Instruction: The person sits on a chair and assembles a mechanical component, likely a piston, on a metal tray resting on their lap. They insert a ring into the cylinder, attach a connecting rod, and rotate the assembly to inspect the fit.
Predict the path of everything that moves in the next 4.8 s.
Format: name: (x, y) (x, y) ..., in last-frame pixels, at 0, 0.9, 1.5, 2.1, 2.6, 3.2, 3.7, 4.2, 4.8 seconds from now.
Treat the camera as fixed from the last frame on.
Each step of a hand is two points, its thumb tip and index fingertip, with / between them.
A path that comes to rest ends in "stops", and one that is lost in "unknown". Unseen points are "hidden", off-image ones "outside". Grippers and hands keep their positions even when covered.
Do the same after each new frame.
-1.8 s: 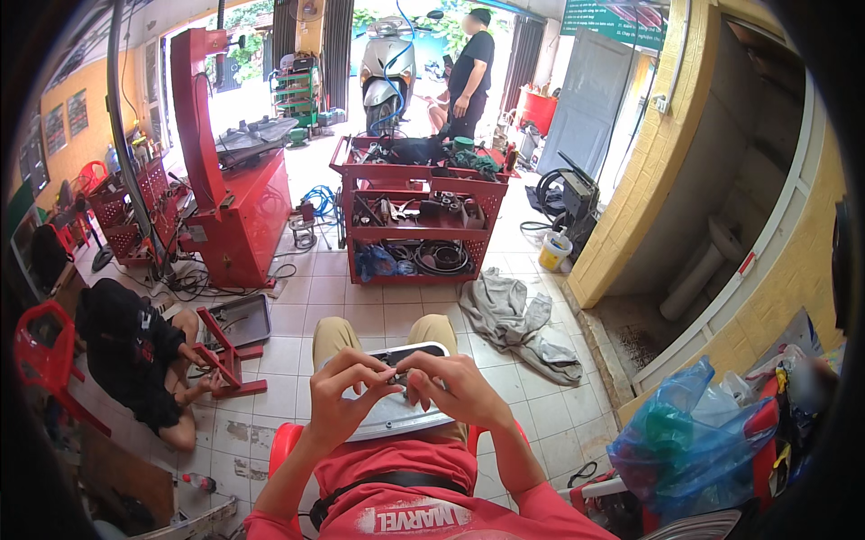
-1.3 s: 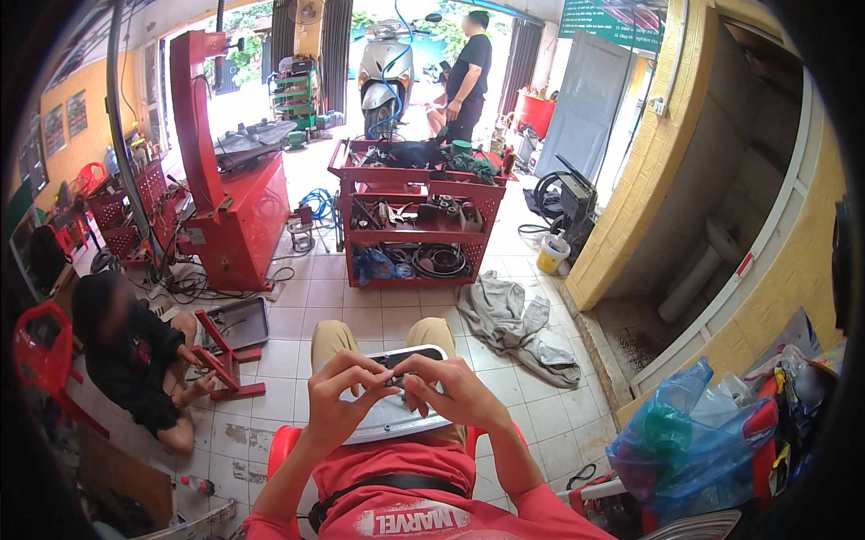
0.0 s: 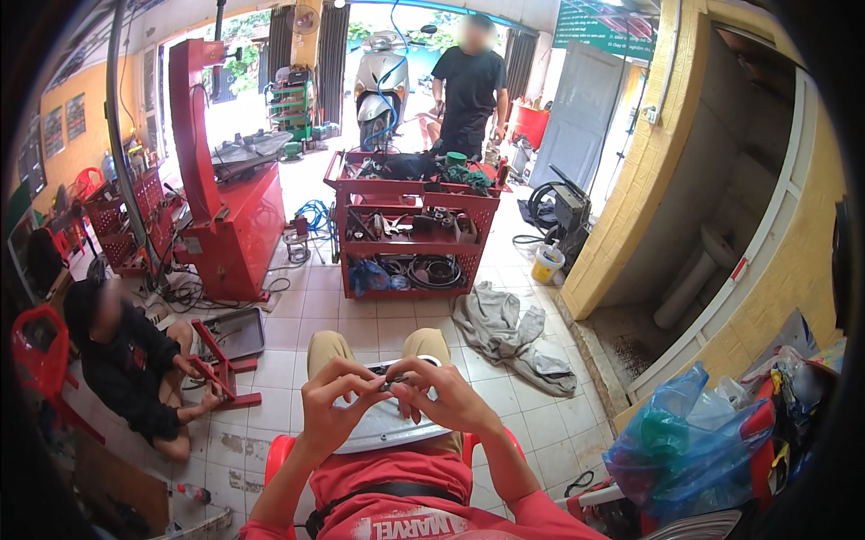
small steel bolt with nut: (388, 383) (388, 381) (382, 380) (381, 379) (381, 380) (376, 368) hidden hidden hidden
left hand: (386, 392)/(380, 384) (385, 394)/(381, 385) (382, 388)/(376, 379) (382, 387)/(374, 377) (383, 390)/(376, 380) (375, 378)/(366, 368) (364, 428)/(362, 402) (363, 428)/(364, 409) (359, 424)/(361, 418)
right hand: (395, 388)/(385, 379) (391, 387)/(385, 382) (387, 384)/(386, 381) (386, 384)/(384, 377) (388, 384)/(386, 380) (385, 366)/(383, 368) (399, 418)/(400, 411) (399, 429)/(396, 423) (396, 426)/(395, 421)

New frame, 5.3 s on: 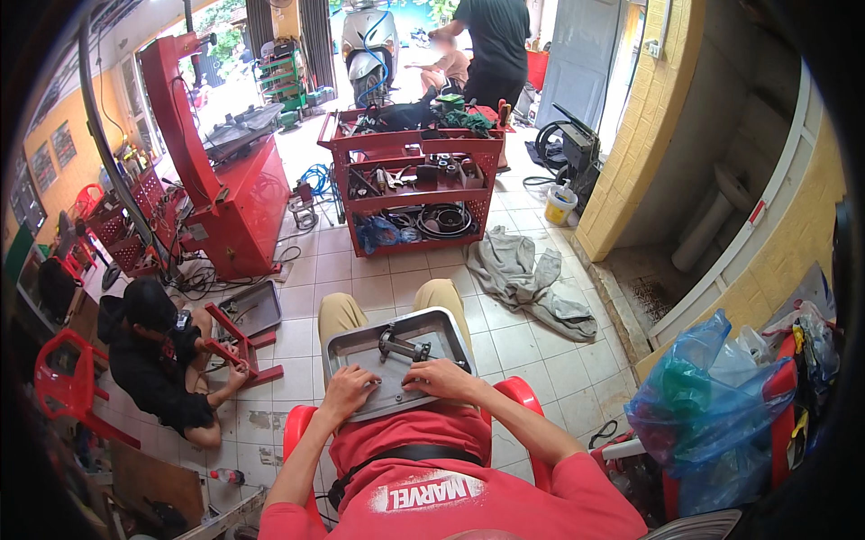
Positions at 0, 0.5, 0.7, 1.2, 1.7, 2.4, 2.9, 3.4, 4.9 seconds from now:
right hand: (410, 388)/(408, 383) (409, 387)/(409, 381) (409, 377)/(413, 374) (411, 375)/(410, 372) (411, 378)/(410, 372) (407, 385)/(406, 377) (417, 365)/(413, 351) (417, 362)/(426, 334) (416, 355)/(417, 334)

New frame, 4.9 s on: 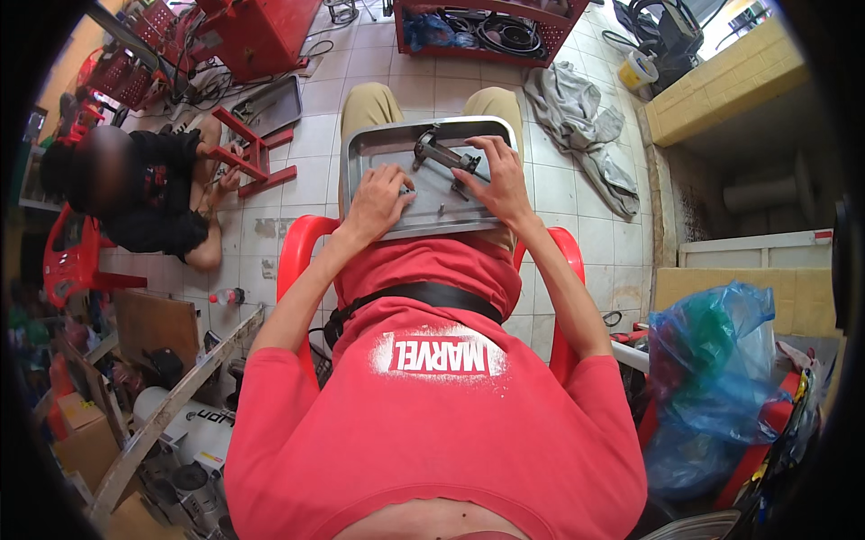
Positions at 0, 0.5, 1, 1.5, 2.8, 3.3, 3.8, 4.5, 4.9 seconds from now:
dark cylindrical metal assembly with side bolts: (446, 155) (446, 155) (445, 156) (445, 157) (445, 150) (438, 155) (439, 150) (432, 143) (435, 154)
left hand: (411, 196)/(407, 186) (395, 182)/(396, 174) (404, 187)/(398, 181) (401, 186)/(396, 177) (444, 176)/(445, 129) (440, 179)/(442, 136) (442, 172)/(438, 134) (432, 167)/(425, 127) (439, 182)/(438, 143)
right hand: (461, 169)/(468, 144) (460, 168)/(469, 144) (454, 173)/(471, 146) (453, 180)/(468, 152) (442, 192)/(470, 145) (441, 193)/(457, 150) (478, 164)/(475, 153) (462, 127)/(469, 128) (464, 148)/(473, 152)

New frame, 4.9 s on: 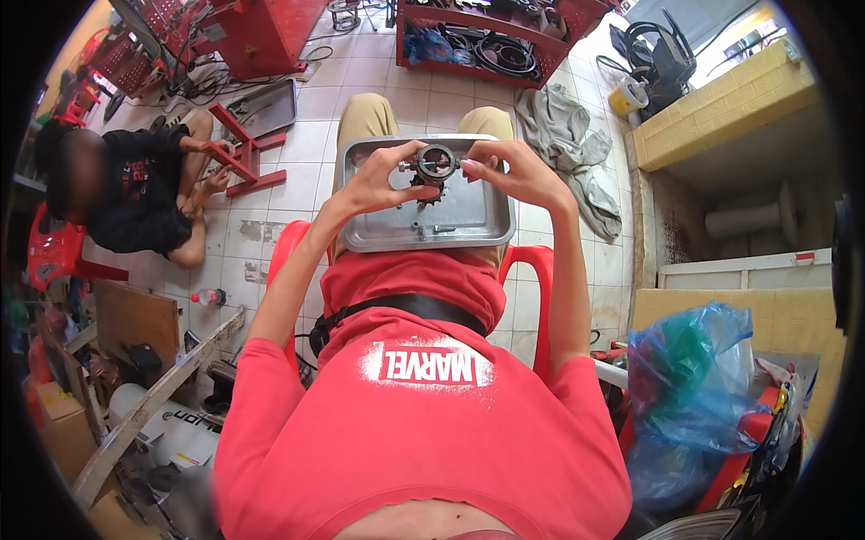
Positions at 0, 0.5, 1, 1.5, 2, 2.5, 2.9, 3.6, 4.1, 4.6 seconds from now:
dark cylindrical metal assembly with side bolts: (432, 169) (422, 173) (420, 191) (427, 198) (451, 196) (448, 201) (454, 195) (450, 182) (456, 184) (452, 177)
left hand: (435, 197)/(436, 158) (450, 194)/(439, 176) (460, 223)/(443, 201) (465, 232)/(441, 204) (486, 252)/(477, 210) (487, 250)/(475, 225) (490, 250)/(477, 226) (485, 240)/(471, 227) stops
right hand: (463, 165)/(470, 170) (461, 174)/(466, 159) (473, 190)/(481, 175) (479, 198)/(486, 194) (532, 179)/(498, 217) (525, 194)/(536, 211) (530, 190)/(536, 184) (520, 186)/(546, 153) (526, 182)/(552, 156) (540, 182)/(554, 160)

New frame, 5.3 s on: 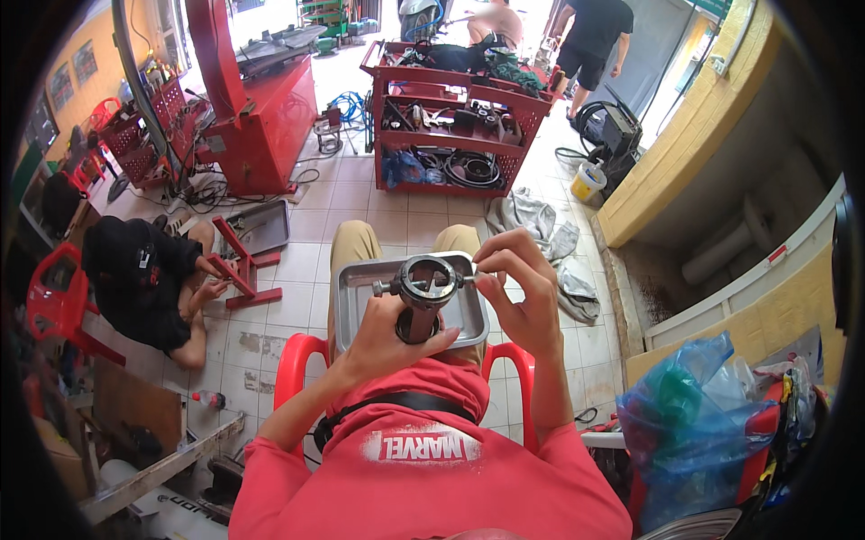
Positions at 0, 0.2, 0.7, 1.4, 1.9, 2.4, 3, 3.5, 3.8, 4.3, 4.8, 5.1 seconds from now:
dark cylindrical metal assembly with side bolts: (424, 292) (421, 285) (418, 294) (419, 301) (403, 286) (425, 243) (420, 225) (424, 221) (430, 236) (435, 228) stops
left hand: (454, 334)/(440, 319) (451, 327)/(437, 315) (451, 330)/(439, 310) (442, 318)/(429, 298) (425, 296)/(413, 271) (439, 257)/(428, 242) (448, 243)/(431, 236) (452, 238)/(432, 236) (456, 252)/(445, 243) (461, 250)/(449, 250) stops
right hand: (468, 286)/(480, 269) (470, 280)/(488, 258) (467, 289)/(479, 262) (453, 293)/(469, 259) (434, 272)/(440, 252) (458, 225)/(465, 218) (454, 218)/(459, 197) (452, 211)/(459, 202) (464, 222)/(466, 234) (461, 214)/(466, 216) stops

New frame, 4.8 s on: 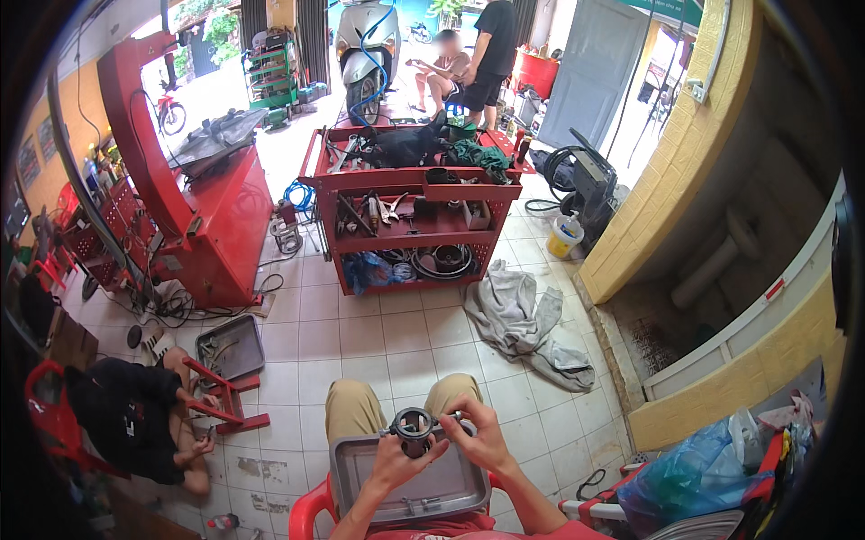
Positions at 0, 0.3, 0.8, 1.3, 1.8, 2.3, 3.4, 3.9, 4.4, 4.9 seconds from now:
dark cylindrical metal assembly with side bolts: (414, 429) (415, 430) (413, 404) (392, 404) (406, 405) (404, 405) (410, 412) (411, 427) (421, 428) (419, 424)
left hand: (446, 446)/(433, 446) (446, 446)/(435, 447) (449, 428)/(433, 431) (441, 420)/(420, 417) (431, 416)/(411, 408) (427, 419)/(406, 396) (424, 412)/(403, 408) (427, 422)/(408, 414) (411, 425)/(402, 414) (401, 427)/(401, 410)
right hand: (439, 422)/(445, 414) (440, 422)/(444, 413) (444, 390)/(452, 384) (429, 388)/(438, 361) (428, 388)/(430, 380) (427, 389)/(428, 387) (429, 398)/(436, 392) (435, 409)/(436, 411) (443, 400)/(440, 407) (448, 393)/(437, 407)

